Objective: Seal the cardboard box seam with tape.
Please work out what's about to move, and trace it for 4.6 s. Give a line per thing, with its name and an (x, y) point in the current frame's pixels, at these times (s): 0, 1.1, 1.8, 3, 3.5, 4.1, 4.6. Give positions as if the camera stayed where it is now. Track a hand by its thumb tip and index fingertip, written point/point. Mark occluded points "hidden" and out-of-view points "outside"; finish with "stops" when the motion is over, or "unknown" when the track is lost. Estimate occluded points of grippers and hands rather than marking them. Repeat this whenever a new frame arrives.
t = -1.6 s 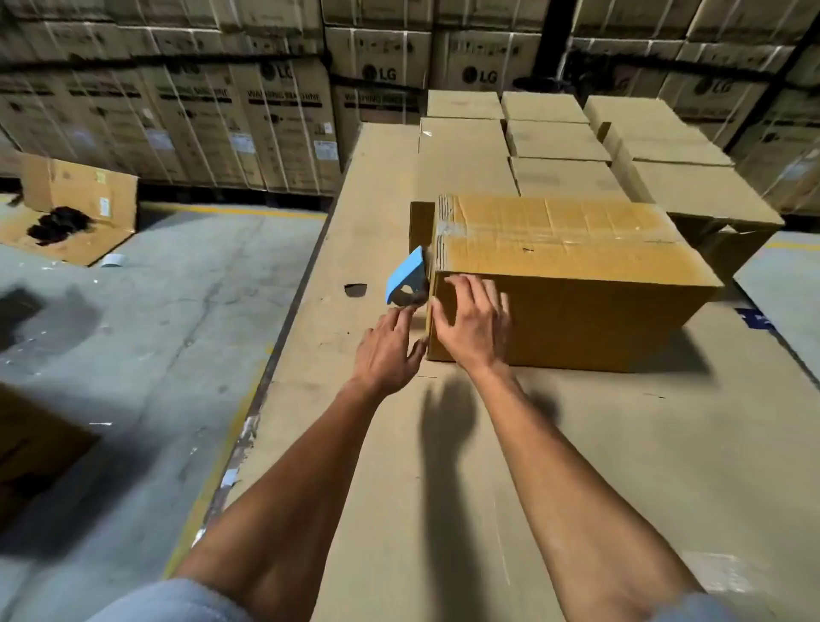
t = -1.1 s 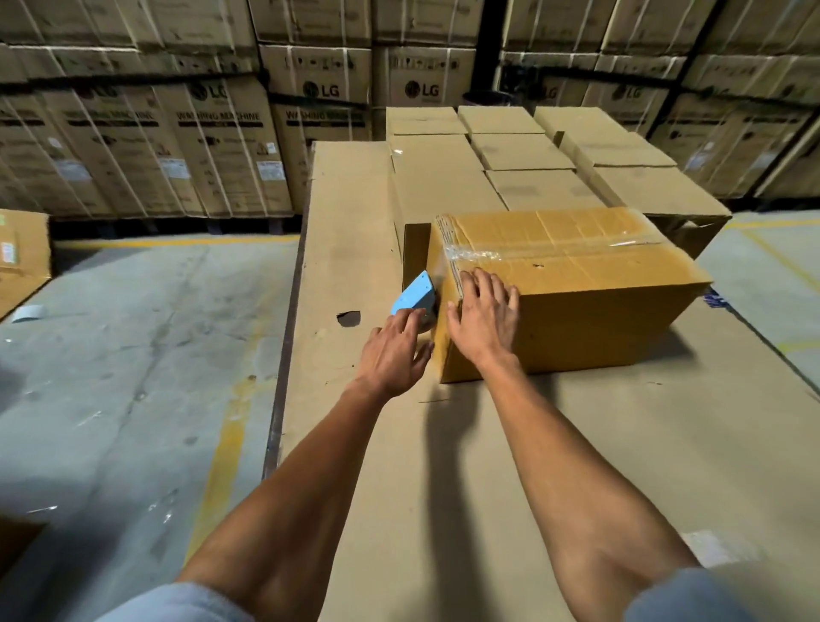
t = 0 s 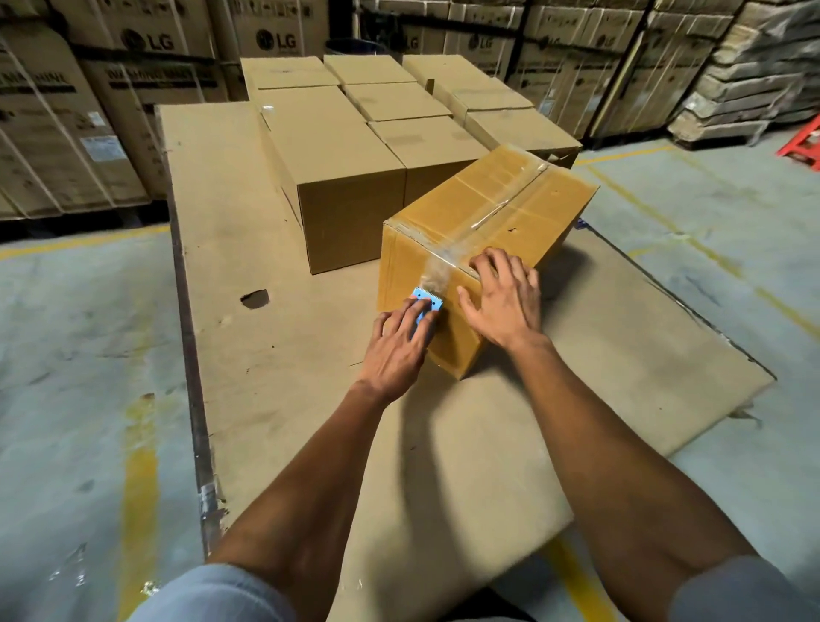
right hand: (464, 289)/(479, 265) (435, 293)/(453, 239) (432, 298)/(454, 243) (439, 310)/(424, 250) (436, 303)/(421, 273) (441, 301)/(441, 295) (438, 308)/(446, 305)

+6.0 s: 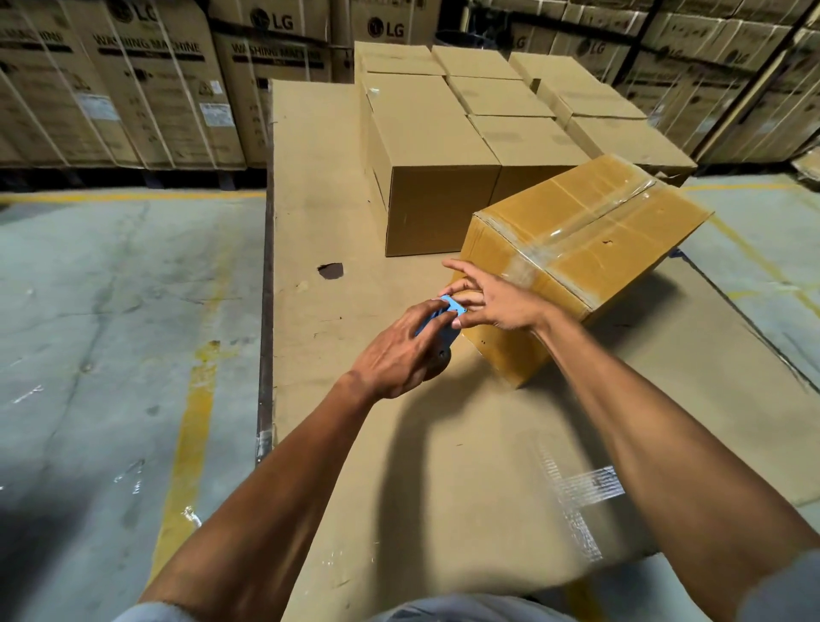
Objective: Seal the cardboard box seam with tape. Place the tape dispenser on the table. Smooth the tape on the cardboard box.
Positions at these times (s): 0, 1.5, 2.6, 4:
blue tape dispenser: (443, 322) (408, 351) stops
left hand: (443, 352)/(449, 311) (412, 338)/(404, 310) (519, 254)/(525, 236) (523, 255)/(535, 241)
right hand: (459, 330)/(443, 269) (440, 311)/(437, 316) (526, 264)/(558, 259) (533, 259)/(545, 243)

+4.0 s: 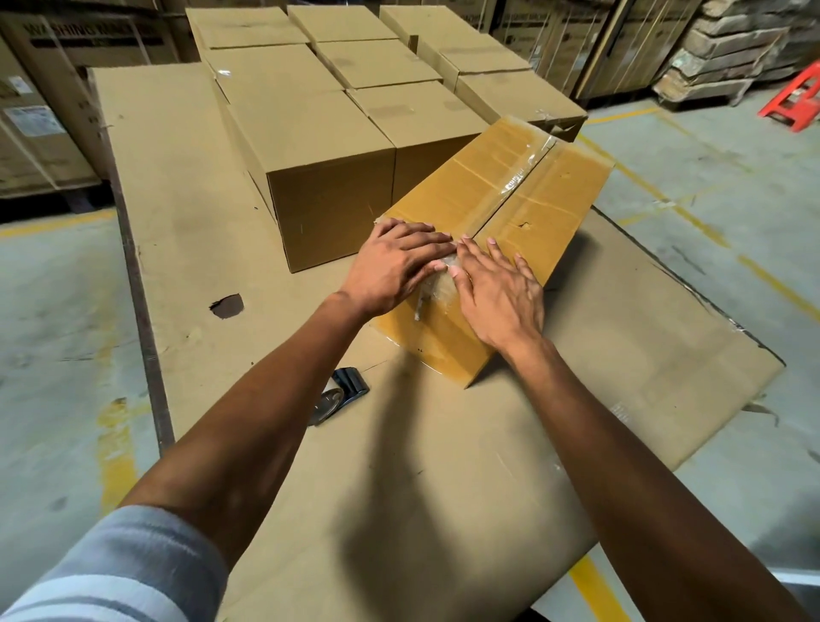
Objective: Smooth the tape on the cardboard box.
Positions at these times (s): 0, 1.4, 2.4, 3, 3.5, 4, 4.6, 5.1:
left hand: (441, 259)/(451, 238) (438, 261)/(448, 236) (442, 262)/(452, 240) (440, 261)/(453, 240) (441, 285)/(449, 239) (445, 281)/(448, 237) (440, 265)/(448, 239) (442, 292)/(450, 242)
right hand: (454, 265)/(462, 239) (449, 270)/(464, 239) (449, 267)/(466, 242) (450, 265)/(466, 240) (438, 301)/(466, 239) (440, 294)/(467, 238) (449, 264)/(465, 243) (444, 282)/(472, 236)

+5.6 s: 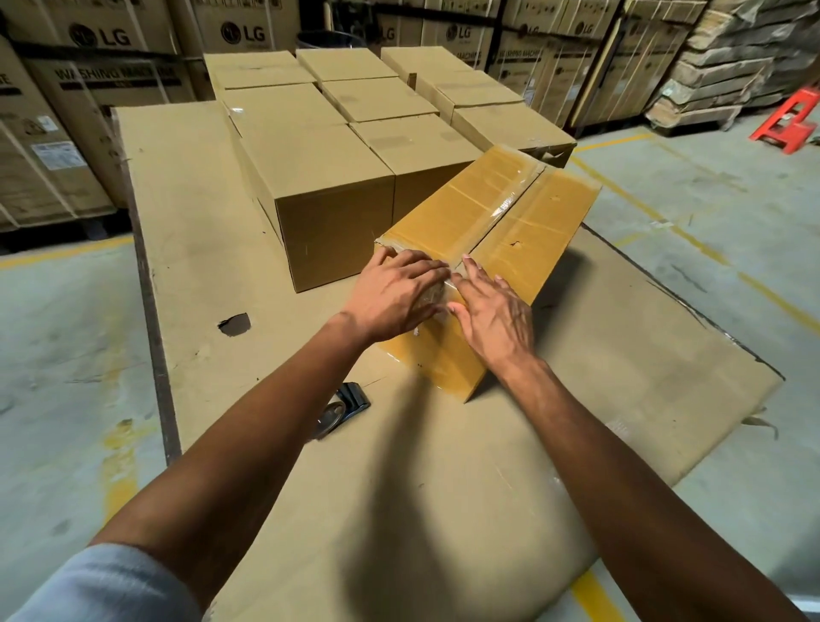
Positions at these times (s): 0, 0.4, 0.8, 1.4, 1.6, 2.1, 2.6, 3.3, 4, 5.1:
yellow-brown taped cardboard box: (487, 257) (485, 256) (484, 255) (481, 253) (483, 242) (482, 256) (503, 264) (521, 254) (479, 252) (462, 228)
left hand: (444, 304)/(444, 265) (437, 307)/(439, 271) (446, 304)/(449, 258) (442, 301)/(439, 258) (442, 290)/(443, 241) (426, 328)/(420, 265) (445, 299)/(419, 269) (493, 288)/(448, 259) (440, 288)/(424, 246) (429, 326)/(430, 273)
right hand: (451, 305)/(457, 272) (454, 309)/(461, 275) (452, 299)/(461, 259) (451, 300)/(455, 262) (450, 285)/(455, 243) (453, 287)/(453, 252) (441, 289)/(426, 258) (483, 259)/(461, 255) (493, 277)/(499, 222) (484, 295)/(473, 254)

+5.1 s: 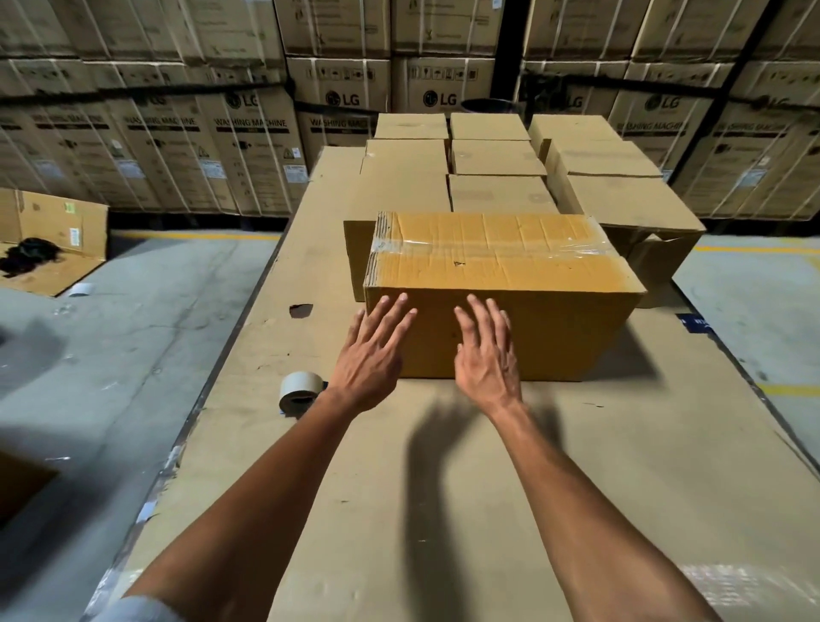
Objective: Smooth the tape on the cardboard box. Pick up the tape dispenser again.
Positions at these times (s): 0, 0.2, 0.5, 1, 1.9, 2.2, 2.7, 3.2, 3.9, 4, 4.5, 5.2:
blue tape dispenser: (304, 395) (304, 395) (304, 395) (322, 393) (307, 389) (311, 392) stops
left hand: (397, 356)/(409, 309) (332, 386)/(337, 347) (302, 398)/(301, 368) (316, 390)/(313, 370) (300, 389)/(297, 368) (303, 392)/(303, 368) (304, 393)/(304, 371) stops
right hand: (465, 349)/(465, 306) (400, 375)/(399, 353) (355, 391)/(361, 383) (354, 399)/(355, 395) (335, 391)/(337, 392) (335, 393)/(338, 397) (344, 397)/(338, 396) (326, 396)/(336, 398) (337, 398)/(335, 396) (338, 396)/(338, 396) (343, 378)/(336, 398) (336, 396)/(334, 407)

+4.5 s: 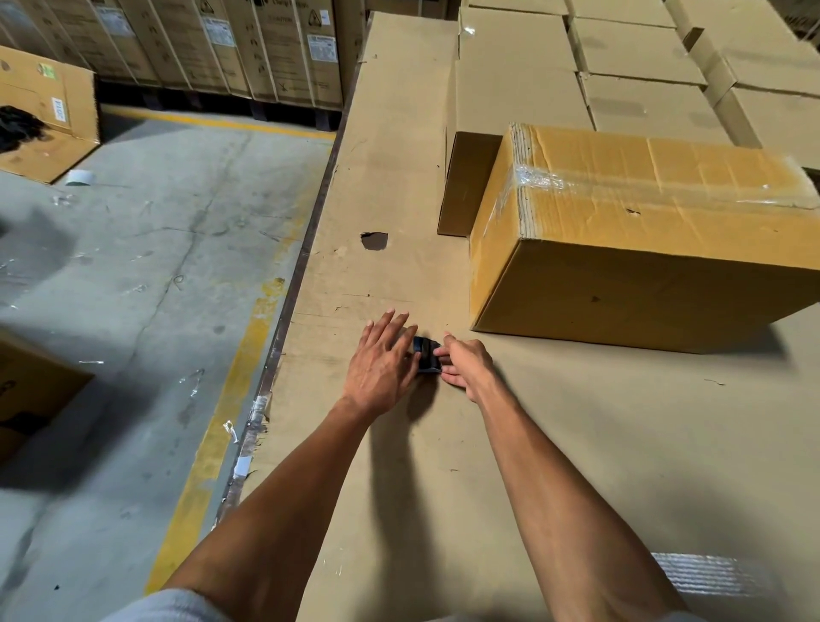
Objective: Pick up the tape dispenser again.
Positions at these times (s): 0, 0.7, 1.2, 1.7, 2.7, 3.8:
blue tape dispenser: (422, 355) (421, 355) (418, 353) (422, 356) (410, 352) (402, 309)
left hand: (416, 353)/(409, 325) (413, 352)/(406, 325) (405, 347)/(399, 318) (418, 356)/(403, 321) (400, 340)/(380, 313) (396, 316)/(396, 288)
right hand: (442, 334)/(433, 355) (436, 355)/(433, 366) (444, 356)/(439, 369) (436, 351)/(443, 368) (446, 366)/(449, 362) (435, 316)/(435, 317)

